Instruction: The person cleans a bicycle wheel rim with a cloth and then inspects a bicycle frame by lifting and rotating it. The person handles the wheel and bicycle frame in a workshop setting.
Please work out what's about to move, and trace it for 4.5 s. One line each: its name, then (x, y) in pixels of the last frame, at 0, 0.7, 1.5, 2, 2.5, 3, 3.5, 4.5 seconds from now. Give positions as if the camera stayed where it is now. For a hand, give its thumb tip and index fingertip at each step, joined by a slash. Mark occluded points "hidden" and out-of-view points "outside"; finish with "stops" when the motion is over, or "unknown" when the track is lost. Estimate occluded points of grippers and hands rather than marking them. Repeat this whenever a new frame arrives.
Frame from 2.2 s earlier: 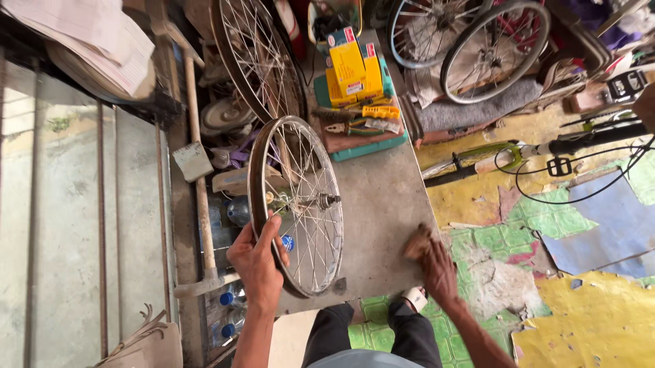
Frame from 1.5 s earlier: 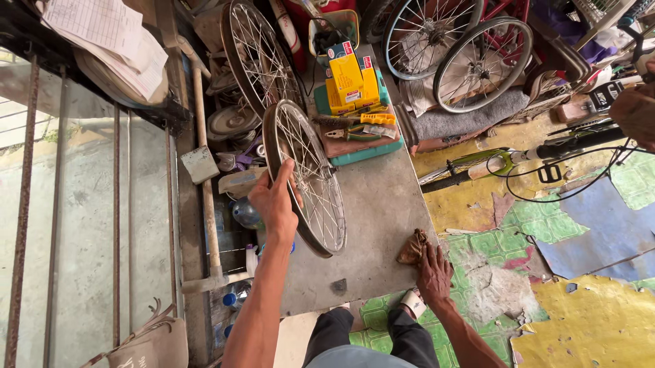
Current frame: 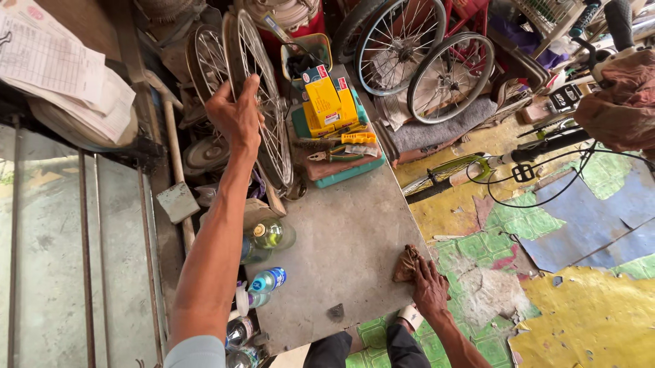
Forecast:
bare metal spoked bicycle wheel rim: (259, 102) (264, 91) (266, 106) (263, 108) (269, 104) (288, 101) (258, 103) (253, 110)
left hand: (254, 77)/(252, 86) (259, 67)/(260, 71) (261, 97)/(264, 97) (253, 103)/(253, 106) (270, 89)/(269, 92) (301, 88)/(300, 96) (247, 81)/(248, 84) (213, 78)/(218, 86)

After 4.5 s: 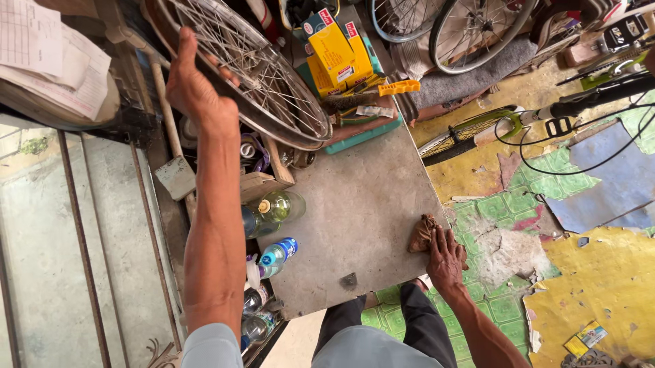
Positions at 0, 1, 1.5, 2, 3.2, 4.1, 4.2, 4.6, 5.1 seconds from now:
bare metal spoked bicycle wheel rim: (246, 70) (237, 49) (238, 44) (240, 40) (286, 95) hidden hidden hidden hidden
left hand: (188, 34)/(197, 43) (192, 25)/(159, 19) (205, 23)/(182, 19) outside (380, 239)/(376, 214) (536, 292)/(545, 283) (547, 286)/(558, 271) outside outside
right hand: (433, 252)/(431, 220) (432, 254)/(431, 220) (434, 251)/(431, 220) (435, 250)/(433, 222) (366, 254)/(374, 230) outside outside outside outside

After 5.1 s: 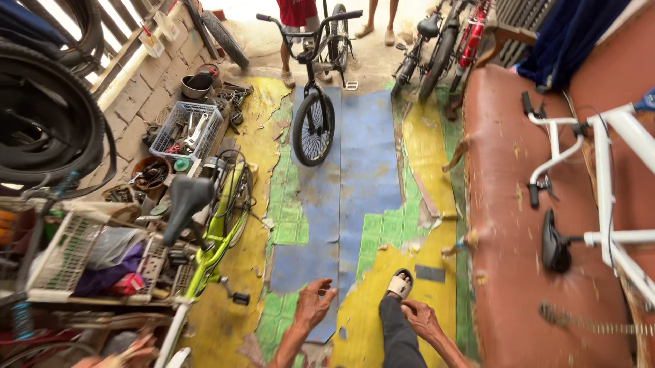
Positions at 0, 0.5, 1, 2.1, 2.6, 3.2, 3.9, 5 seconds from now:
black BMX bicycle with purple grips: (321, 74) (321, 74) (321, 74) (337, 25) (336, 31) (335, 47) (327, 61) (318, 93)
left hand: (334, 290)/(329, 280) (356, 200)/(350, 198) (355, 124)/(351, 126) (339, 42)/(330, 52) (329, 53)/(329, 61) (331, 73)/(333, 77) (326, 87)/(332, 91) (320, 127)/(326, 130)
right hand: (401, 304)/(400, 300) (422, 174)/(421, 171) (385, 46)/(387, 31) (367, 53)/(368, 50) (380, 66)/(380, 63) (393, 85)/(388, 80) (356, 21)/(362, 9) (347, 61)/(353, 57)

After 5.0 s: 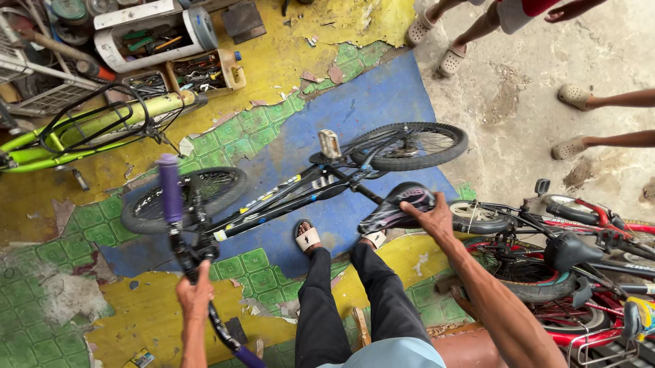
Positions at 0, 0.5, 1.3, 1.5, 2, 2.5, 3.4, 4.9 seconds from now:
black BMX bicycle with purple grips: (302, 191) (273, 204) (285, 205) (286, 204) (284, 209) (271, 229) (330, 227) (427, 225)
left hand: (208, 255)/(210, 267) (185, 281)/(190, 298) (222, 292)/(234, 310) (224, 290)/(231, 309) (228, 307)/(213, 330) (385, 295)/(357, 234) (351, 261)/(340, 272) (241, 255)/(242, 228)
right hand: (399, 204)/(429, 194) (366, 237)/(397, 220) (381, 244)/(397, 247) (379, 245)/(399, 246) (383, 247)/(405, 244) (374, 260)/(399, 259) (430, 297)/(412, 297) (643, 151)/(577, 176)

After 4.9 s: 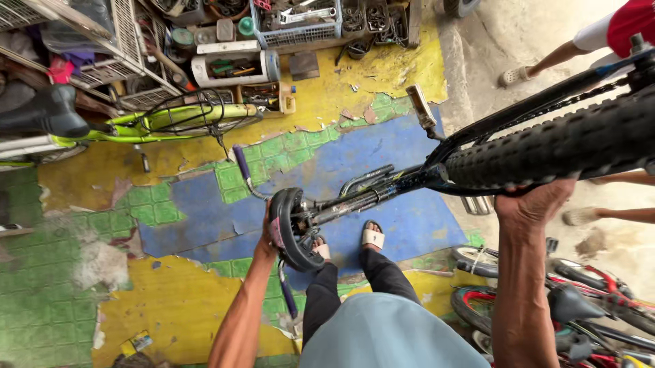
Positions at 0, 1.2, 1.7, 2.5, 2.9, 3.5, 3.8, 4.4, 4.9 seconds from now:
black BMX bicycle with purple grips: (435, 176) (453, 204) (358, 211) (328, 205) (328, 198) (323, 205) (321, 212) (314, 220) (353, 189)
left hand: (291, 207)/(294, 191) (520, 197)/(505, 158) (289, 275)/(291, 237) (191, 302)/(181, 269) (143, 296)/(137, 262) (132, 309)/(125, 276) (133, 306)/(127, 274) unknown
right hand: (580, 144)/(541, 162) (454, 196)/(457, 192) (340, 259)/(335, 245) (305, 264)/(310, 243) (428, 128)/(439, 141) (415, 117)/(431, 128) (417, 123)/(426, 125) (472, 140)/(474, 142) (560, 112)/(562, 113)

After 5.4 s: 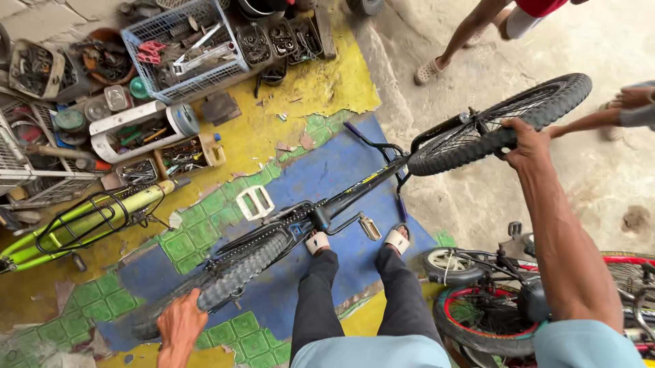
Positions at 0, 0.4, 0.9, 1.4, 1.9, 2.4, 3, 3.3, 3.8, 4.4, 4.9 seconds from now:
black BMX bicycle with purple grips: (333, 208) (321, 208) (315, 212) (306, 213) (306, 213) (306, 213) (306, 213) (306, 213) (306, 213) (294, 215) (298, 212)
left hand: (199, 302)/(200, 282) (202, 286)/(199, 272) (189, 297)/(173, 272) (183, 343)/(146, 326) (126, 367)/(99, 342) outside outside/(95, 347) outside/(110, 339) (146, 320)/(148, 301) (154, 317)/(153, 303) (171, 307)/(175, 293)
right hand: (501, 110)/(510, 110) (505, 93)/(517, 98) (484, 103)/(485, 109) (471, 163)/(472, 172) (267, 303)/(279, 299) (241, 362)/(258, 352) outside outside (194, 333)/(201, 323) (217, 281)/(224, 285) (222, 280)/(226, 280)

